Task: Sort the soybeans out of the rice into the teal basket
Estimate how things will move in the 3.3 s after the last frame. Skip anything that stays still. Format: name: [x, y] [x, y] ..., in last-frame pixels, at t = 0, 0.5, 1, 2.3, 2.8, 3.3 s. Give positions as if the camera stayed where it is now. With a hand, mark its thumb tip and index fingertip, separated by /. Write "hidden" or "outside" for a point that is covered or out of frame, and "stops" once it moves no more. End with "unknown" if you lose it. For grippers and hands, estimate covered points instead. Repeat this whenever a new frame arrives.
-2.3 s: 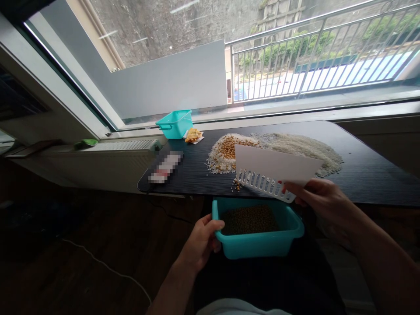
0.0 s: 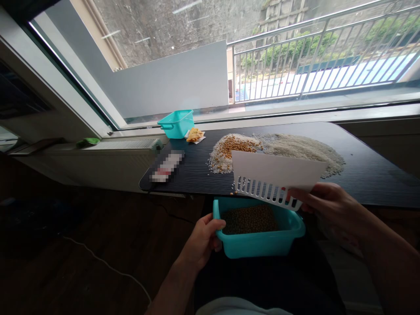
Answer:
teal plastic basket with soybeans: [257, 227] [259, 228] [259, 228] [256, 228] [246, 225] [257, 228]
white slotted plastic scraper: [275, 178] [270, 180] [267, 182] [321, 160] [250, 171] [291, 169]
left hand: [228, 220]/[220, 224] [230, 219]/[222, 225] [229, 221]/[222, 225] [228, 221]/[220, 225] [218, 219]/[212, 223] [225, 220]/[219, 224]
right hand: [289, 189]/[285, 198] [285, 191]/[286, 201] [282, 191]/[281, 201] [320, 176]/[324, 187] [260, 186]/[261, 192] [297, 182]/[301, 188]

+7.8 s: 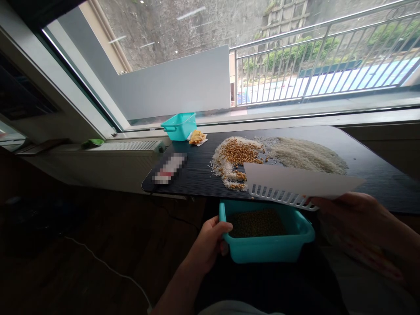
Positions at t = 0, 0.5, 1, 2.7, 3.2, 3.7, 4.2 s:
white slotted plastic scraper: hidden [293, 187] [294, 172] hidden hidden [287, 184] [287, 178]

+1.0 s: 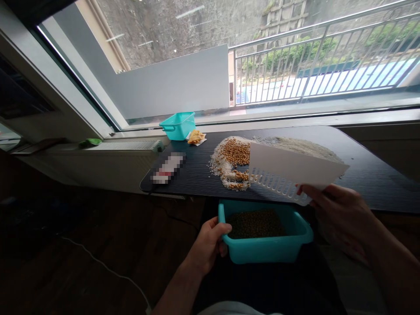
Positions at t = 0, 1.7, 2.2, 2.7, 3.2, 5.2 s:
white slotted plastic scraper: [293, 171] hidden hidden [286, 184] [286, 178] hidden

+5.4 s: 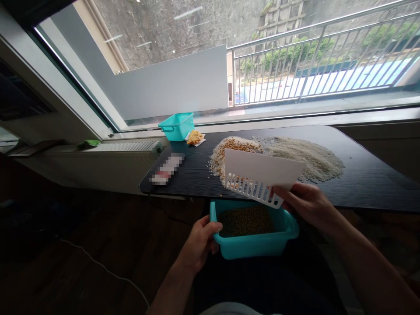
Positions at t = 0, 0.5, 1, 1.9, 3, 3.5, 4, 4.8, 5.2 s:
teal plastic basket with soybeans: [253, 229] [244, 228] [236, 224] [236, 223] [227, 229] stops
white slotted plastic scraper: [261, 176] [268, 180] [287, 176] [294, 174] [265, 172] [262, 174] [257, 174] [255, 173] [261, 172]
left hand: [225, 223]/[219, 226] [215, 224]/[210, 227] [212, 222]/[207, 219] [222, 237]/[218, 248] [212, 234]/[204, 252] stops
right hand: [272, 188]/[273, 196] [280, 193]/[280, 200] [292, 190]/[294, 193] [300, 190]/[297, 196] [273, 182]/[273, 191] [272, 185]/[270, 191] [267, 184]/[267, 191] [264, 184]/[265, 192] [268, 182]/[270, 191]

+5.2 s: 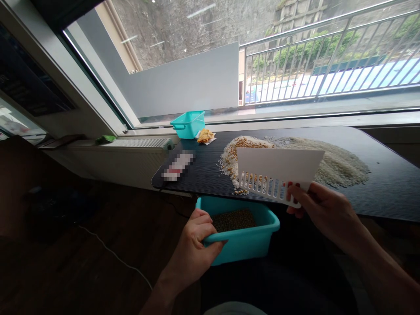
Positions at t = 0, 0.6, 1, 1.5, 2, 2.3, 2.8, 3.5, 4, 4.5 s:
white slotted plastic scraper: [277, 174] [279, 176] [271, 176] [265, 177] [271, 180] [270, 178] [269, 179] [269, 181] [263, 180] [261, 179]
right hand: [285, 184]/[286, 194] [284, 184]/[286, 195] [277, 185]/[280, 194] [275, 185]/[278, 197] [282, 190]/[283, 200] [279, 187]/[281, 198] [278, 188]/[279, 198] [280, 190]/[281, 199] [272, 189]/[276, 200] [267, 187]/[270, 197]

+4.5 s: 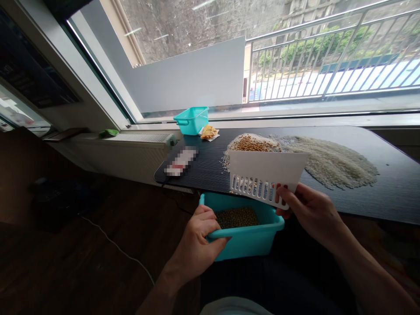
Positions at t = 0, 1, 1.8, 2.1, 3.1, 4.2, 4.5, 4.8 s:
white slotted plastic scraper: [266, 177] [287, 185] [312, 172] [302, 175] [291, 174] [285, 178] stops
right hand: [272, 185]/[275, 195] [291, 201]/[293, 204] [311, 189]/[314, 198] [306, 188]/[307, 197] [297, 186]/[298, 194] [295, 189]/[294, 196] stops

